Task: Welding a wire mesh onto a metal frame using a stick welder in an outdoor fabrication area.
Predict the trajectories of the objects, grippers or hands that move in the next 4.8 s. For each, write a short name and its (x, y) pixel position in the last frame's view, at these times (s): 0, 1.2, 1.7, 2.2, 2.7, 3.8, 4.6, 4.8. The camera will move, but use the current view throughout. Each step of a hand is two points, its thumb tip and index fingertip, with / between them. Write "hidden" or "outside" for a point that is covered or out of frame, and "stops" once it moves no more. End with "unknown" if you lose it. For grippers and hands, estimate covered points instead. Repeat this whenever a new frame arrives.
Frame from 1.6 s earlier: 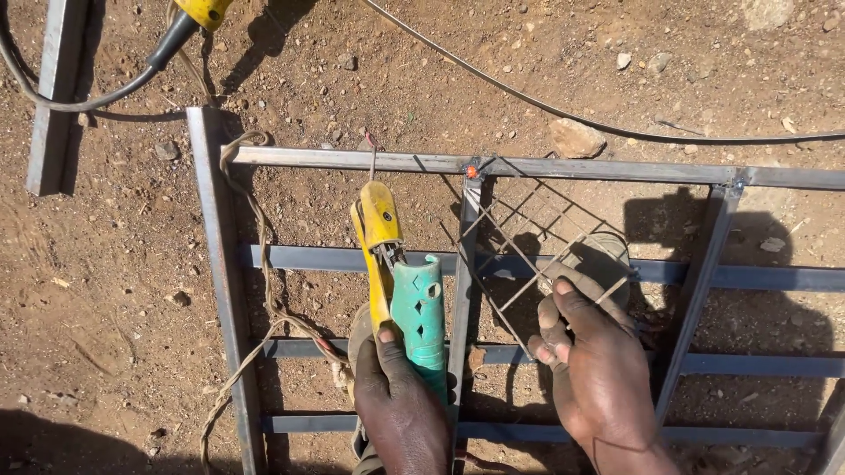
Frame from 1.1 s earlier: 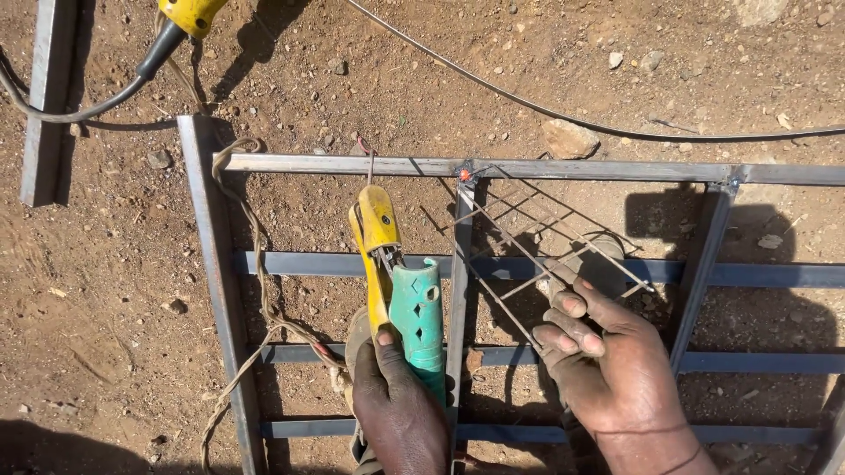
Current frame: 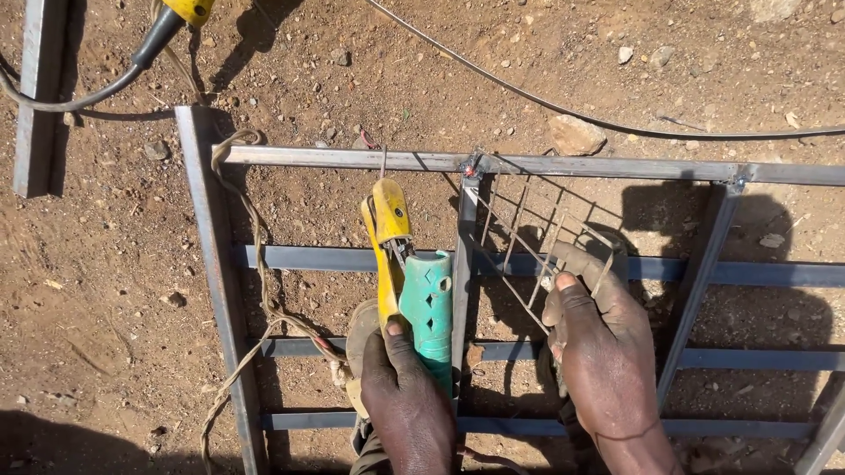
right hand: (577, 276)/(558, 243) (577, 278)/(558, 249) (564, 282)/(551, 250) (574, 278)/(553, 249) (577, 276)/(561, 257) (590, 268)/(553, 248) (548, 272)/(533, 246) (563, 269)/(555, 267)

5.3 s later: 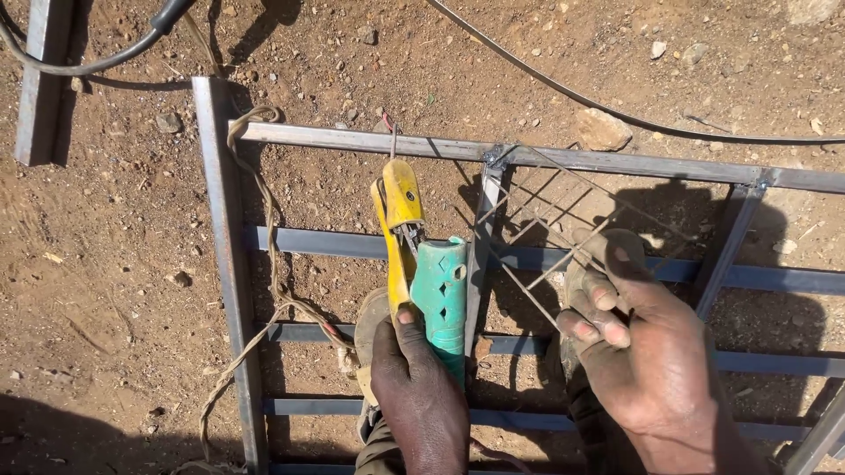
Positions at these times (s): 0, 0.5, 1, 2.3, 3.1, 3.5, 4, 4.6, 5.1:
small wire mesh piece: (574, 235) (584, 233) (557, 229) (516, 235) (547, 237) (535, 260) (515, 264) (502, 270) (537, 280)
left hand: (398, 312)/(427, 331) (403, 313)/(431, 327) (403, 313)/(429, 326) (395, 331)/(424, 342) (406, 332)/(434, 341) (407, 332)/(433, 342) (402, 328)/(429, 339) stops
right hand: (609, 287)/(619, 270) (618, 260)/(615, 259) (577, 271)/(564, 236) (533, 296)/(564, 249) (560, 287)/(560, 247) (570, 287)/(547, 268) (564, 286)/(532, 267) (586, 267)/(551, 266) (587, 298)/(588, 211)

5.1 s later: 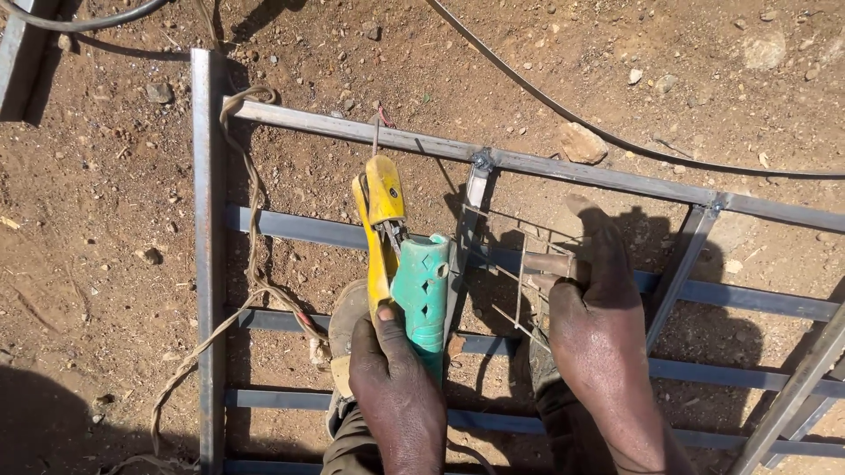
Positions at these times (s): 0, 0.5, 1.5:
yellow and green electrode holder: (403, 260) (390, 279) (493, 275)
small wire mesh piece: (518, 270) (470, 313) (440, 262)
left hand: (380, 313)/(403, 323) (368, 334)/(382, 333) (445, 305)/(455, 312)
right hand: (562, 288)/(568, 208) (501, 298)/(488, 273) (504, 302)/(486, 291)

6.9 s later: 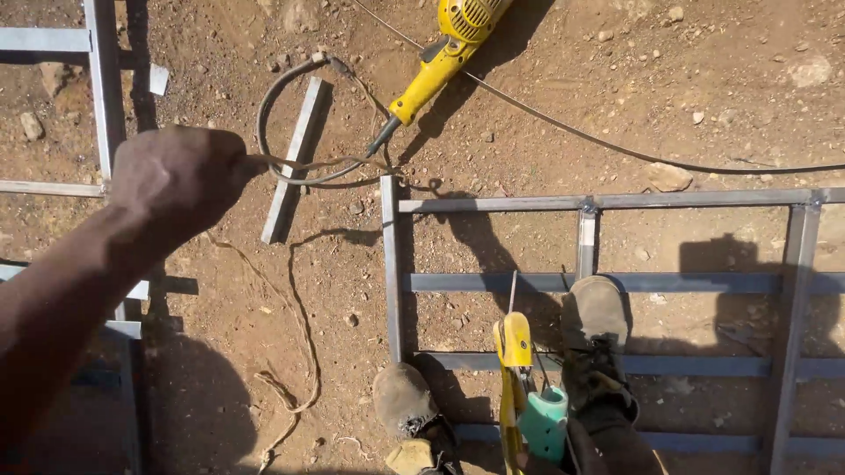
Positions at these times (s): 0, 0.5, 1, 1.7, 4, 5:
yellow and green electrode holder: (528, 396) (530, 373) (531, 345) (490, 380) (371, 299) (414, 264)
small wire mesh piece: hidden hidden (565, 332) hidden (530, 351) (531, 345)
beige twisted electrical cable: (284, 164) (342, 152) (402, 139) (255, 193) hidden (246, 198)
left hand: (262, 157)/(221, 195) (426, 124)/(427, 153) outside (222, 189)/(212, 214) (363, 299)/(365, 310) (405, 256)/(412, 275)

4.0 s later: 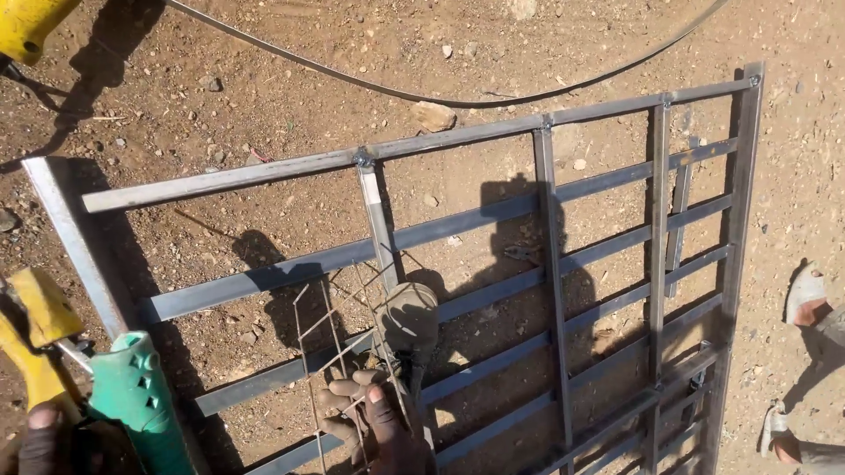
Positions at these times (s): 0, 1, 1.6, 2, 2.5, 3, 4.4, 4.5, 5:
yellow and green electrode holder: (95, 376) (161, 301) (218, 282) (193, 308) (194, 315) (196, 314) (193, 313) (196, 312) (194, 306)
small wire mesh piece: (350, 356) (348, 351) (297, 341) (287, 339) (270, 346) (327, 348) (347, 349) stops
left hand: (71, 384)/(92, 395) (136, 294)/(164, 315) (187, 277)/(208, 306) (167, 300)/(191, 332) (172, 305)/(187, 339) (172, 305)/(191, 338) (167, 304)/(187, 342) stops
right hand: (384, 386)/(361, 376) (360, 356)/(330, 352) (281, 304)/(268, 319) (270, 300)/(267, 318) (233, 302)/(251, 325) (326, 336)/(331, 349) (362, 355)/(356, 362) stops

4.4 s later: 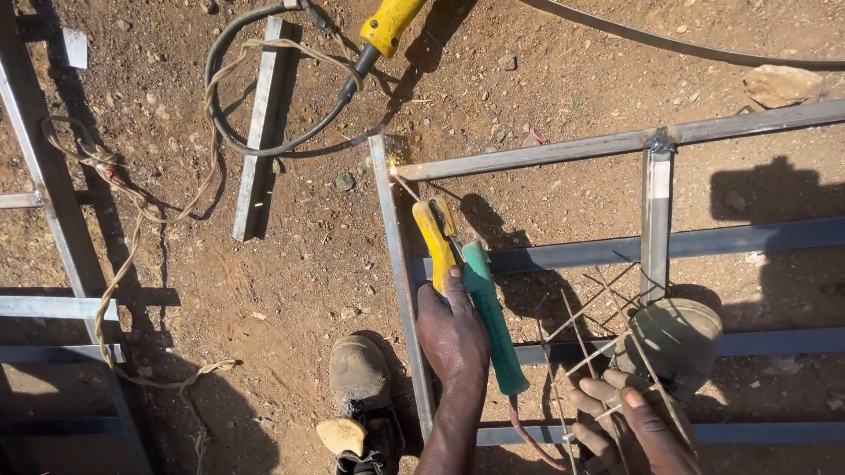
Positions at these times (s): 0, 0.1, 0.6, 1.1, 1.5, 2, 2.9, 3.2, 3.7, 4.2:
right hand: (637, 376)/(608, 375) (637, 377)/(608, 374) (637, 377)/(608, 373) (635, 383)/(608, 373) (633, 380)/(605, 371) (630, 377)/(603, 373) (578, 293)/(552, 311) (580, 297)/(552, 311) (623, 382)/(596, 377) (576, 295)/(545, 307)

